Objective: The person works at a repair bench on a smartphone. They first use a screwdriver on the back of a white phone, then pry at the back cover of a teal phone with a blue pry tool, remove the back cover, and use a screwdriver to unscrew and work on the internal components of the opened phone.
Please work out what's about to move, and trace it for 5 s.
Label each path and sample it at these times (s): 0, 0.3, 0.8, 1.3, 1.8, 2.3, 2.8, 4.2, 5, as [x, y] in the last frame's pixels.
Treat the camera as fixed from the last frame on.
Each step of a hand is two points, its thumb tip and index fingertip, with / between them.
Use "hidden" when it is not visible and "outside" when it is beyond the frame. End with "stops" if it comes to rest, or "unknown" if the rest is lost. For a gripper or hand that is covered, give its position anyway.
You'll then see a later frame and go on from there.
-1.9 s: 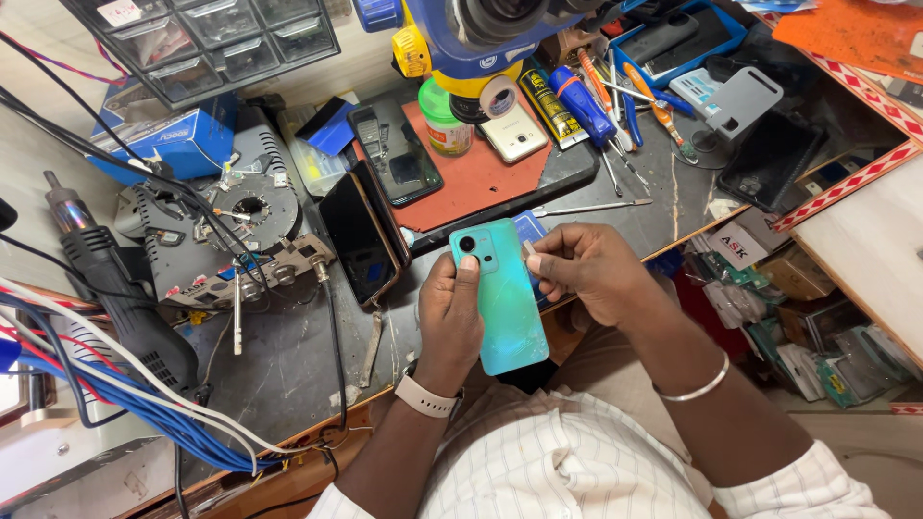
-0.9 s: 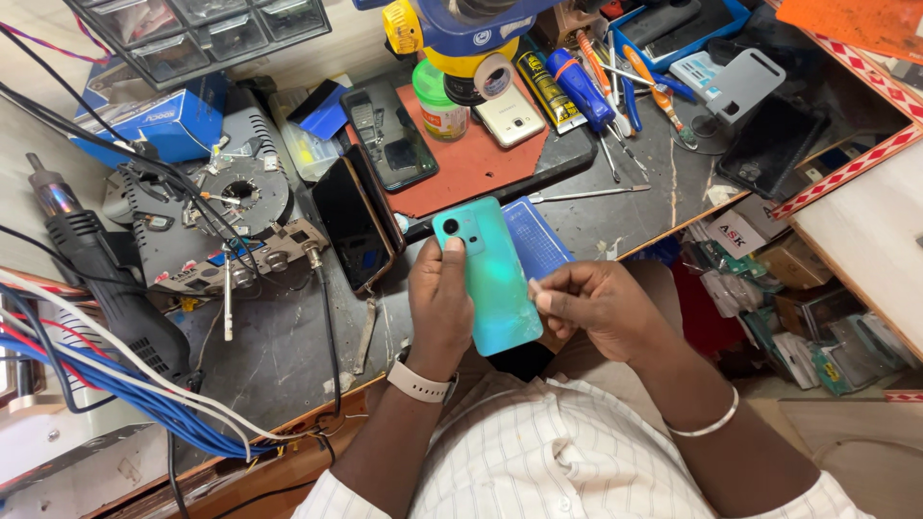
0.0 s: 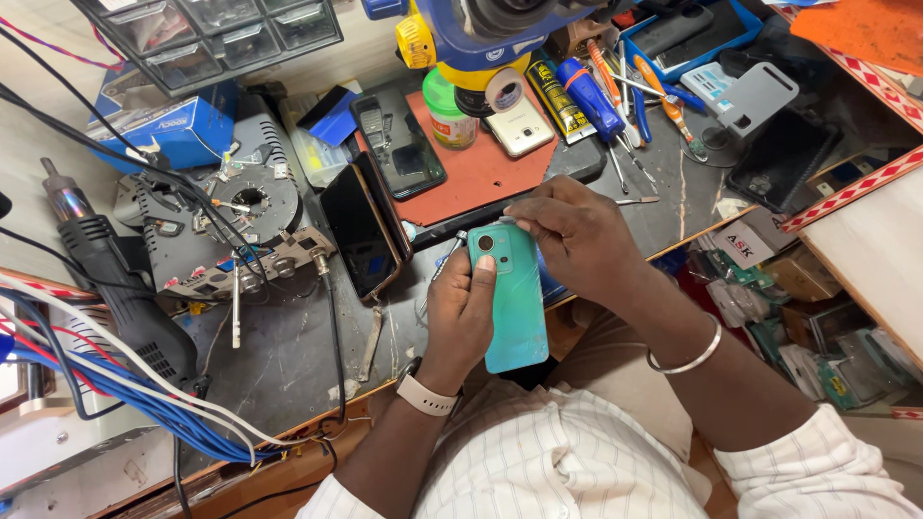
teal smartphone: [509, 297] [511, 296] [511, 302] [501, 303] [508, 274] [515, 284] [520, 261] stops
teal phone back cover: [509, 297] [511, 296] [511, 302] [501, 303] [508, 274] [515, 284] [520, 261] stops
small thin pry blade: [506, 219] [510, 217] [517, 221] [520, 227] [529, 230] [540, 234] [563, 237] [538, 231] [533, 228]
left hand: [489, 257]/[500, 270] [489, 257]/[502, 271] [493, 260]/[501, 273] [504, 249]/[514, 253] [503, 322]/[498, 230] [503, 326]/[510, 244] [487, 292]/[517, 218] [501, 299]/[491, 216] [503, 300]/[491, 215]
right hand: [522, 222]/[512, 210] [528, 219]/[516, 208] [531, 224]/[522, 213] [529, 230]/[524, 232] [531, 235]/[524, 234] [552, 239]/[545, 235] [567, 245]/[561, 238] [545, 239]/[545, 234] [534, 233]/[537, 229]

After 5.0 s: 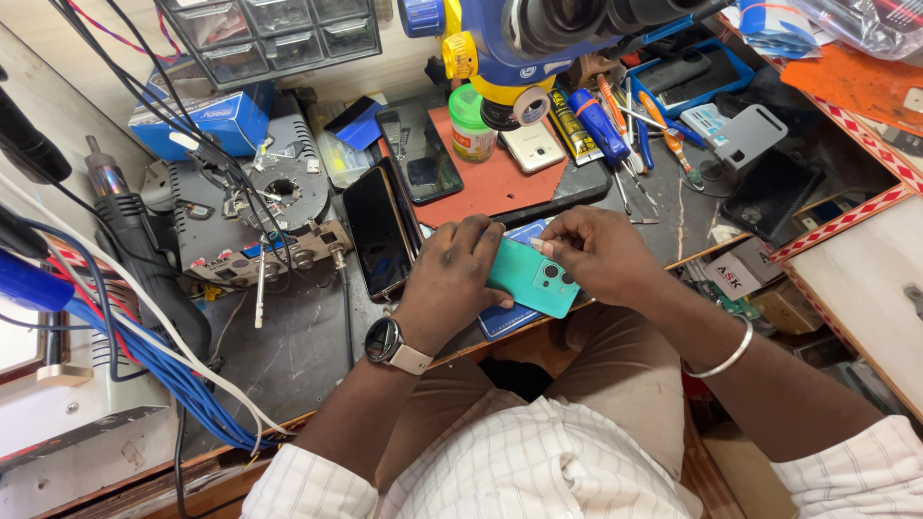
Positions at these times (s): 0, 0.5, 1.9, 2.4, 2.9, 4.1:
teal smartphone: [522, 274] [520, 272] [492, 272] [492, 275] [493, 277] [499, 284]
teal phone back cover: [522, 274] [520, 272] [492, 272] [492, 275] [493, 277] [499, 284]
small thin pry blade: [538, 244] [535, 240] [526, 264] [527, 263] [526, 259] [522, 241]
left hand: [505, 311]/[499, 228] [505, 308]/[502, 223] [491, 241]/[457, 206] [493, 244]/[458, 208] [494, 245]/[461, 207] [502, 256]/[471, 212]
right hand: [539, 248]/[541, 246] [537, 245]/[540, 240] [528, 278]/[526, 276] [528, 274]/[526, 273] [527, 269]/[526, 269] [526, 249]/[526, 247]

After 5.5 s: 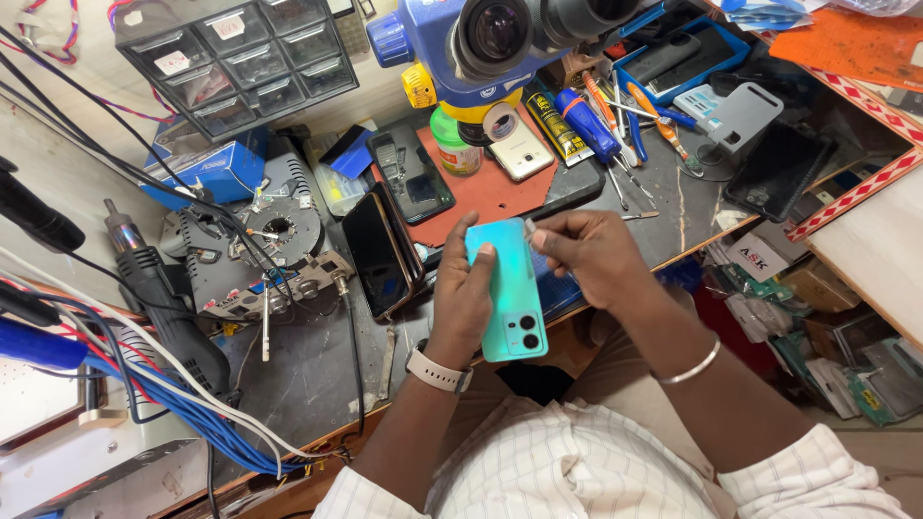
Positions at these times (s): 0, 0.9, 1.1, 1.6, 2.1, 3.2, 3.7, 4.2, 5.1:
teal smartphone: [508, 290] [502, 278] [500, 276] [493, 260] [500, 255] [509, 248] [520, 248] [520, 251] [534, 257]
teal phone back cover: [508, 290] [502, 278] [499, 270] [487, 251] [493, 247] [492, 242] [506, 247] [510, 251] [522, 259]
small thin pry blade: [529, 228] [522, 243] [522, 246] [551, 227] [555, 242] stops
left hand: [490, 247]/[482, 214] [517, 251]/[472, 221] [533, 274]/[477, 216] [513, 250]/[457, 201] [520, 248]/[452, 198] [517, 267]/[501, 210] [511, 228]/[485, 200] [505, 236]/[477, 195] [512, 227]/[475, 195]
right hand: [537, 238]/[532, 238] [526, 249]/[530, 247] [522, 233]/[527, 237] [539, 237]/[548, 212] [532, 267]/[514, 261] [534, 277]/[540, 274] [543, 278]/[535, 255] [542, 283]/[539, 256] [554, 285]/[546, 264]

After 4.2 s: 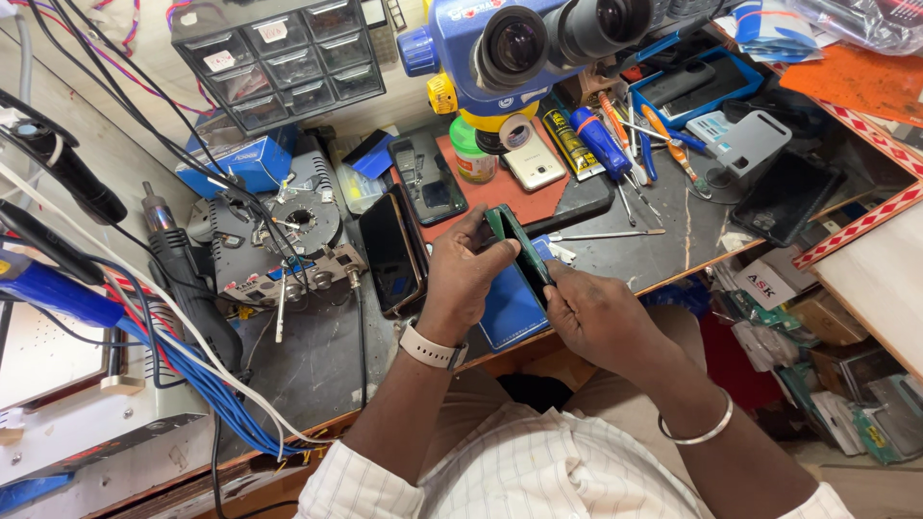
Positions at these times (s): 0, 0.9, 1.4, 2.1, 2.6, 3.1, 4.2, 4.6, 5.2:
teal smartphone: [528, 259] [541, 266] [536, 262] [515, 299] [529, 322] [536, 331] [542, 334] [542, 330] [532, 329]
teal phone back cover: [518, 259] [530, 268] [528, 265] [499, 300] [514, 321] [524, 331] [531, 334] [530, 330] [520, 328]
long thin silver metal tool: [607, 235] [607, 235] [607, 235] [607, 235] [597, 233] [639, 236] [564, 261] stops
left hand: [514, 244]/[490, 204] [522, 235]/[488, 204] [523, 236]/[492, 206] [503, 248]/[501, 239] [536, 274]/[522, 259] [556, 287]/[530, 264] [566, 292]/[537, 275] [564, 286]/[532, 265] [557, 285]/[530, 270]
right hand: [547, 291]/[546, 265] [559, 294]/[552, 274] [556, 296]/[552, 272] [636, 239]/[621, 223] [647, 255]/[638, 228] [631, 264]/[628, 254] [600, 279]/[597, 267] [589, 268]/[587, 260] [580, 265]/[578, 258]

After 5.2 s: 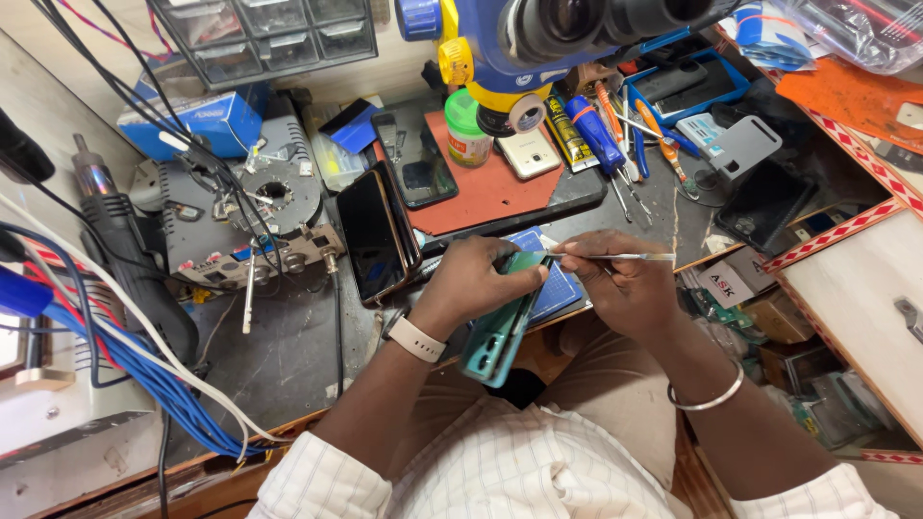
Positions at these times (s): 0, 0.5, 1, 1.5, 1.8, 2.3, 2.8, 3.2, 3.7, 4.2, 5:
teal smartphone: [512, 321] [497, 314] [496, 320] [495, 319] [496, 315] [494, 313] [492, 313] [491, 310] [490, 307] [491, 306] [495, 317]
teal phone back cover: [500, 320] [497, 303] [499, 307] [499, 304] [500, 301] [498, 299] [496, 299] [494, 296] [493, 293] [492, 291] [496, 306]
long thin silver metal tool: [611, 257] [642, 290] [628, 321] [623, 312] [618, 311] [620, 330] [619, 254] [625, 277] [622, 286] [620, 311] [630, 264]
left hand: [542, 278]/[512, 261] [532, 305]/[526, 251] [526, 316]/[527, 261] [526, 310]/[526, 260] [527, 308]/[529, 260] [528, 309]/[531, 262] [525, 307]/[528, 262] [527, 301]/[530, 265] [526, 298]/[531, 264] [527, 292]/[532, 264] [525, 314]/[534, 268]
right hand: [567, 259]/[566, 251] [577, 289]/[593, 286] [568, 315]/[582, 311] [564, 298]/[578, 299] [562, 294]/[572, 292] [572, 302]/[568, 297] [572, 270]/[581, 267] [570, 281]/[579, 278] [566, 283]/[583, 279] [562, 285]/[570, 278] [585, 276]/[591, 270]

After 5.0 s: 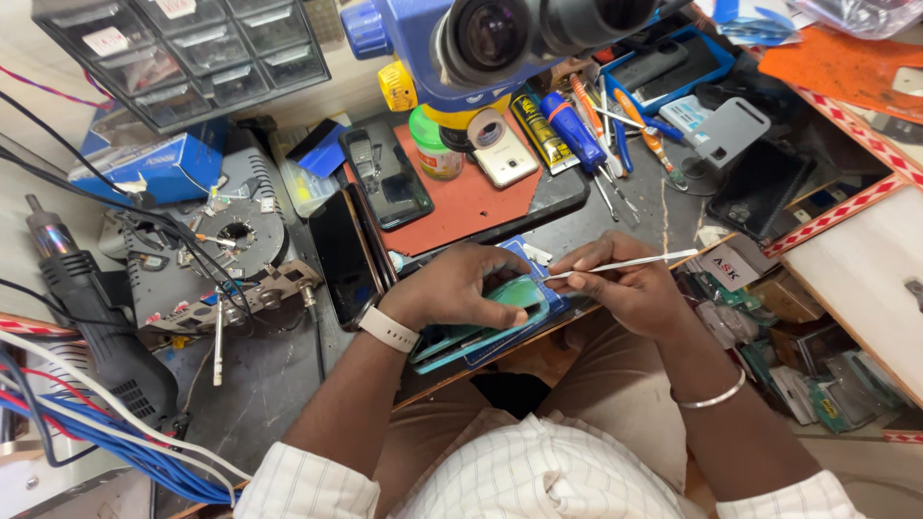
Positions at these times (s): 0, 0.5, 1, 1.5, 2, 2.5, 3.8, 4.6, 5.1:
teal smartphone: [487, 329] [492, 336] [493, 339] [490, 335] [495, 341] [496, 285] [563, 266] [543, 315] [581, 295]
teal phone back cover: [487, 317] [499, 325] [499, 330] [495, 322] [492, 329] [479, 286] [493, 261] [511, 310] [479, 307]
long thin silver metal tool: [620, 265] [620, 280] [606, 252] [612, 319] [656, 236] [584, 198] [612, 230] stops
left hand: [518, 324]/[525, 273] [517, 352]/[527, 285] [519, 359]/[528, 290] [517, 341]/[525, 280] [532, 320]/[543, 273] [500, 228]/[506, 219] [469, 206]/[497, 212] [493, 246]/[530, 257] [467, 258]/[484, 270]
right hand: [578, 277]/[584, 271] [575, 295]/[586, 284] [571, 278]/[580, 266] [560, 305]/[566, 301] [637, 238]/[646, 234] [577, 219]/[593, 196] [569, 281]/[550, 240] [562, 296]/[517, 298] [600, 272]/[561, 279]

